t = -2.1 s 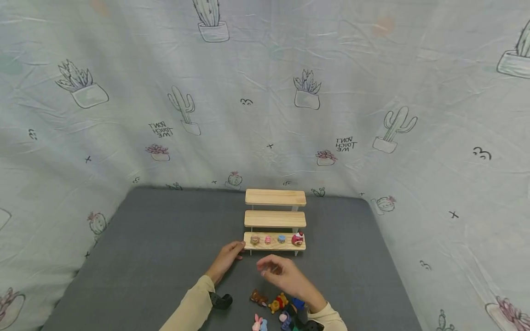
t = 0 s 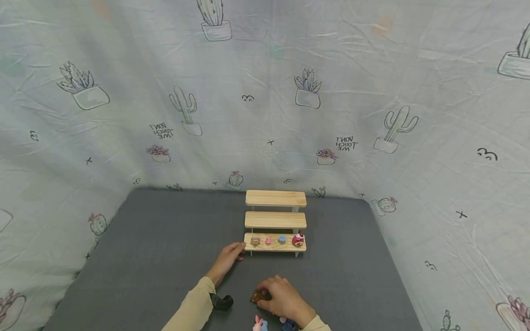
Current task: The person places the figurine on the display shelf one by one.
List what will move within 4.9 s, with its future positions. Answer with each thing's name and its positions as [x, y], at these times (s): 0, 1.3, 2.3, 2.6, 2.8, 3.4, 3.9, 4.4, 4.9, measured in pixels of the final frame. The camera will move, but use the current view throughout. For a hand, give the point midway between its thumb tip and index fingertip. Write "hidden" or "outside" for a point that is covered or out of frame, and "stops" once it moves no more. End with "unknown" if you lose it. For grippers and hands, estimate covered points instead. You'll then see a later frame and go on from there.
small brown animal figurine: [258, 297] [260, 294] [262, 278] stops
right hand: [253, 303] [254, 303] [256, 284] [258, 282] [260, 281] [258, 286] [259, 280] [259, 279] [261, 275]

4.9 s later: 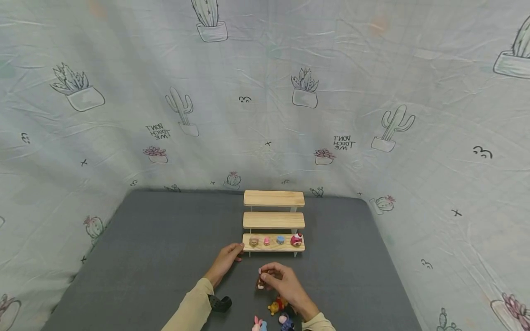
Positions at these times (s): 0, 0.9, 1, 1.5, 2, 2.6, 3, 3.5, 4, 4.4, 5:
small brown animal figurine: [261, 280] [267, 263] [268, 261] [275, 244] [281, 230] [286, 217] [292, 208] [295, 206] [297, 208] stops
right hand: [257, 275] [265, 258] [266, 255] [275, 239] [280, 225] [286, 212] [291, 202] [294, 200] [295, 202] stops

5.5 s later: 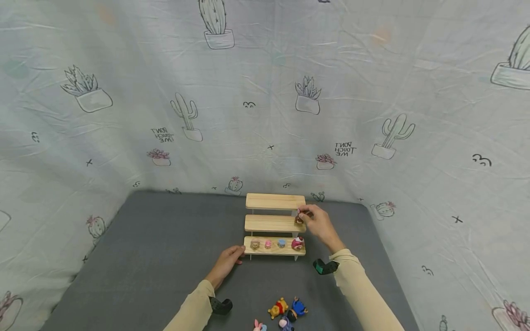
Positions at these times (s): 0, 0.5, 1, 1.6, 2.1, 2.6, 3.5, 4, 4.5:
right hand: [297, 213] [297, 215] [297, 217] [297, 217] [299, 214] [303, 212] [302, 236] [296, 252] [288, 267]

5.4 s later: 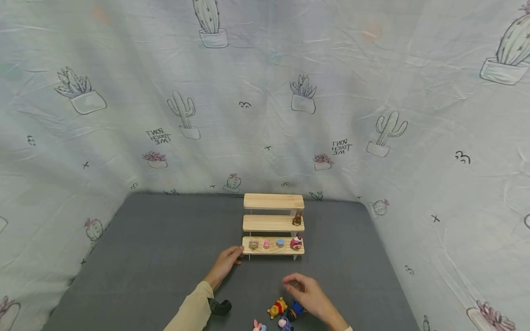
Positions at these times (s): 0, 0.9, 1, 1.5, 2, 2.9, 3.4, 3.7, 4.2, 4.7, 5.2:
black-haired figurine in blue: [295, 310] [295, 310] [295, 310] [299, 303] [297, 303] [300, 298] [298, 296] [298, 295] [299, 289] [298, 286] [297, 285]
right hand: [281, 288] [288, 296] [288, 296] [290, 305] [291, 309] [294, 307] [290, 304] [291, 303] [293, 294] [292, 287] [292, 283]

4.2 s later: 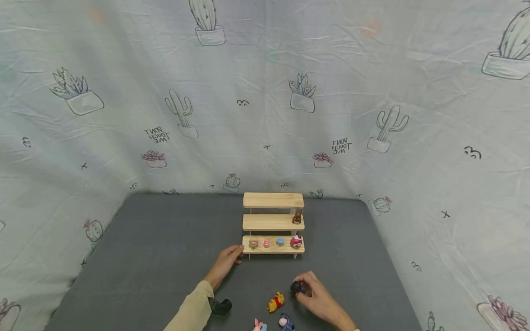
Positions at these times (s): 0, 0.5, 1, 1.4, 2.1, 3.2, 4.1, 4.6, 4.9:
black-haired figurine in blue: [298, 289] [296, 286] [296, 285] [295, 283] [293, 270] [291, 250] [291, 229] [290, 216] [288, 213]
right hand: [292, 293] [291, 286] [291, 282] [291, 279] [290, 264] [287, 245] [289, 224] [288, 212] [285, 209]

